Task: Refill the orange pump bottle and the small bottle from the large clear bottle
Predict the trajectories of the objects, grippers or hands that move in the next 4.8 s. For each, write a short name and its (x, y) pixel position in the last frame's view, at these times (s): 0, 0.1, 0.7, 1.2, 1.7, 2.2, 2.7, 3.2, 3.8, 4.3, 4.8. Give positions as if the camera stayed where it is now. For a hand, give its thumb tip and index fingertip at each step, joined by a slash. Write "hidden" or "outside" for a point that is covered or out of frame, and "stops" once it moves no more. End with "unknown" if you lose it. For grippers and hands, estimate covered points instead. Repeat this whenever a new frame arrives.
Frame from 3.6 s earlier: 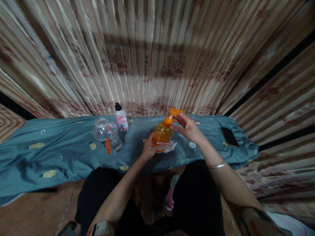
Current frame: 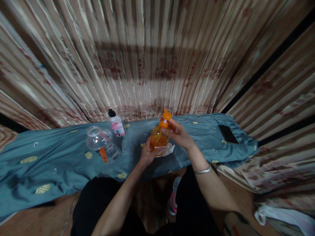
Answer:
orange translucent bottle: (159, 140) (159, 140) (159, 140) (159, 140) (159, 140) (159, 139) (159, 139) (155, 137) (150, 138) (150, 138) (153, 140)
orange pump head with tube: (166, 119) (166, 119) (165, 120) (165, 120) (165, 120) (166, 120) (165, 121) (155, 117) (151, 119) (150, 119) (147, 117)
white tissue: (168, 151) (168, 151) (168, 151) (168, 151) (168, 151) (168, 151) (168, 151) (167, 147) (167, 143) (157, 139) (165, 145)
left hand: (163, 147)/(155, 136) (163, 147)/(155, 136) (164, 147)/(155, 136) (164, 147)/(155, 136) (164, 147)/(156, 136) (164, 147)/(156, 136) (163, 147)/(154, 137) (159, 145)/(151, 137) (154, 145)/(147, 138) (153, 147)/(147, 139) (157, 149)/(151, 140)
right hand: (159, 129)/(159, 124) (159, 128)/(160, 125) (156, 128)/(159, 123) (157, 128)/(162, 122) (157, 129)/(162, 123) (159, 127)/(162, 125) (162, 129)/(164, 121) (162, 149)/(159, 141) (167, 146)/(166, 144) (157, 146)/(158, 138) (162, 142)/(157, 145)

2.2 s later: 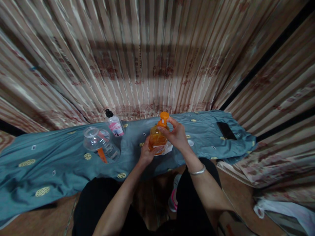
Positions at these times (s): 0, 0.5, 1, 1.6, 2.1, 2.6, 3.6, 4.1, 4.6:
orange translucent bottle: (158, 138) (157, 139) (154, 137) (149, 138) (148, 138) (151, 141) (162, 120) (180, 115) (183, 114)
orange pump head with tube: (164, 119) (163, 121) (153, 117) (148, 120) (147, 120) (146, 119) (164, 98) (184, 97) (191, 99)
white tissue: (167, 148) (167, 148) (166, 145) (165, 141) (155, 138) (164, 144) (158, 147) stops
left hand: (163, 146)/(154, 136) (162, 146)/(153, 136) (157, 145)/(150, 137) (153, 145)/(146, 138) (152, 146)/(145, 138) (155, 148)/(149, 140) (168, 128)/(159, 122) (183, 122)/(176, 117) (187, 122)/(177, 114)
right hand: (157, 126)/(159, 124) (159, 128)/(162, 120) (162, 148)/(158, 140) (166, 145)/(164, 143) (155, 145)/(157, 138) (161, 141)/(156, 144) (167, 142)/(170, 132) (176, 128)/(184, 117) (180, 128)/(187, 116)

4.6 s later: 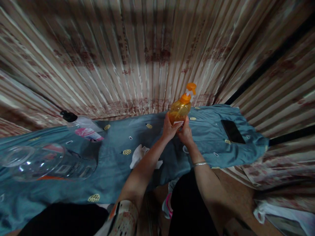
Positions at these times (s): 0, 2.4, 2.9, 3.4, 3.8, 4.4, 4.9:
white tissue: (142, 157) (162, 135) (146, 162) (141, 163) (137, 163) (139, 164) (133, 168)
left hand: (183, 122)/(171, 111) (160, 132)/(159, 128) unknown
right hand: (174, 129)/(184, 114) (178, 128)/(186, 117) (147, 152)/(151, 150) (148, 150)/(150, 147) (141, 155)/(139, 150) (150, 150)/(147, 146) (142, 149)/(140, 143)

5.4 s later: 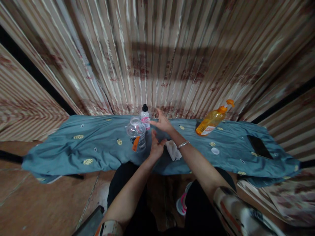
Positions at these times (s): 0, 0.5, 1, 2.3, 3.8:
small bottle with pink label: (145, 119) (150, 119) (166, 130) (175, 139) (179, 145)
black bottle cap: (145, 108) (153, 107) (171, 115) (187, 126) (201, 132)
left hand: (165, 139)/(154, 127) (163, 137)/(151, 124) (171, 140)/(158, 123) (177, 152)/(170, 133) (176, 156)/(172, 134)
right hand: (148, 123)/(154, 109) (148, 118)/(152, 110) (163, 124)/(168, 118) (186, 131)/(186, 127) (195, 135)/(194, 131)

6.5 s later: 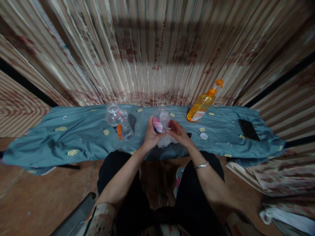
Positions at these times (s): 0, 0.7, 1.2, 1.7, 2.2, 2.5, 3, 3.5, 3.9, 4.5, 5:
small bottle with pink label: (161, 122) (172, 124) (170, 124) (170, 125) (170, 124) (170, 124) (171, 124) (171, 125) (170, 124) stops
large clear bottle: (120, 121) (120, 121) (118, 122) (122, 122) (135, 118) (128, 114) (124, 109) (124, 106) (127, 105) (131, 105) (129, 117)
right hand: (164, 131)/(165, 121) (166, 130)/(171, 127) (165, 133)/(169, 127) (164, 133)/(169, 127) (165, 133)/(169, 129) (165, 133)/(170, 129) (165, 132)/(171, 129) (166, 133)/(170, 130) (165, 135)/(170, 130) (166, 130)/(170, 126) (165, 130)/(170, 125)

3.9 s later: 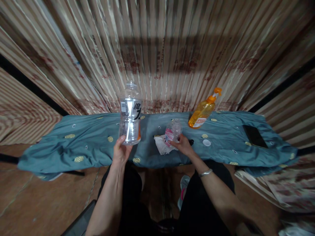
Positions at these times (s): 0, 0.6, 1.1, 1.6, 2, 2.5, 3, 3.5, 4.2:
large clear bottle: (131, 114) (134, 114) (133, 125) (141, 128) (145, 130) (144, 133) (143, 133) (142, 133) (140, 134)
left hand: (126, 135)/(129, 128) (121, 131)/(130, 126) (117, 135)/(124, 130) (120, 134)/(130, 130) (125, 135)/(132, 131) (125, 136)/(133, 133) (123, 137)/(131, 134) (120, 138)/(125, 131) (120, 140)/(123, 133)

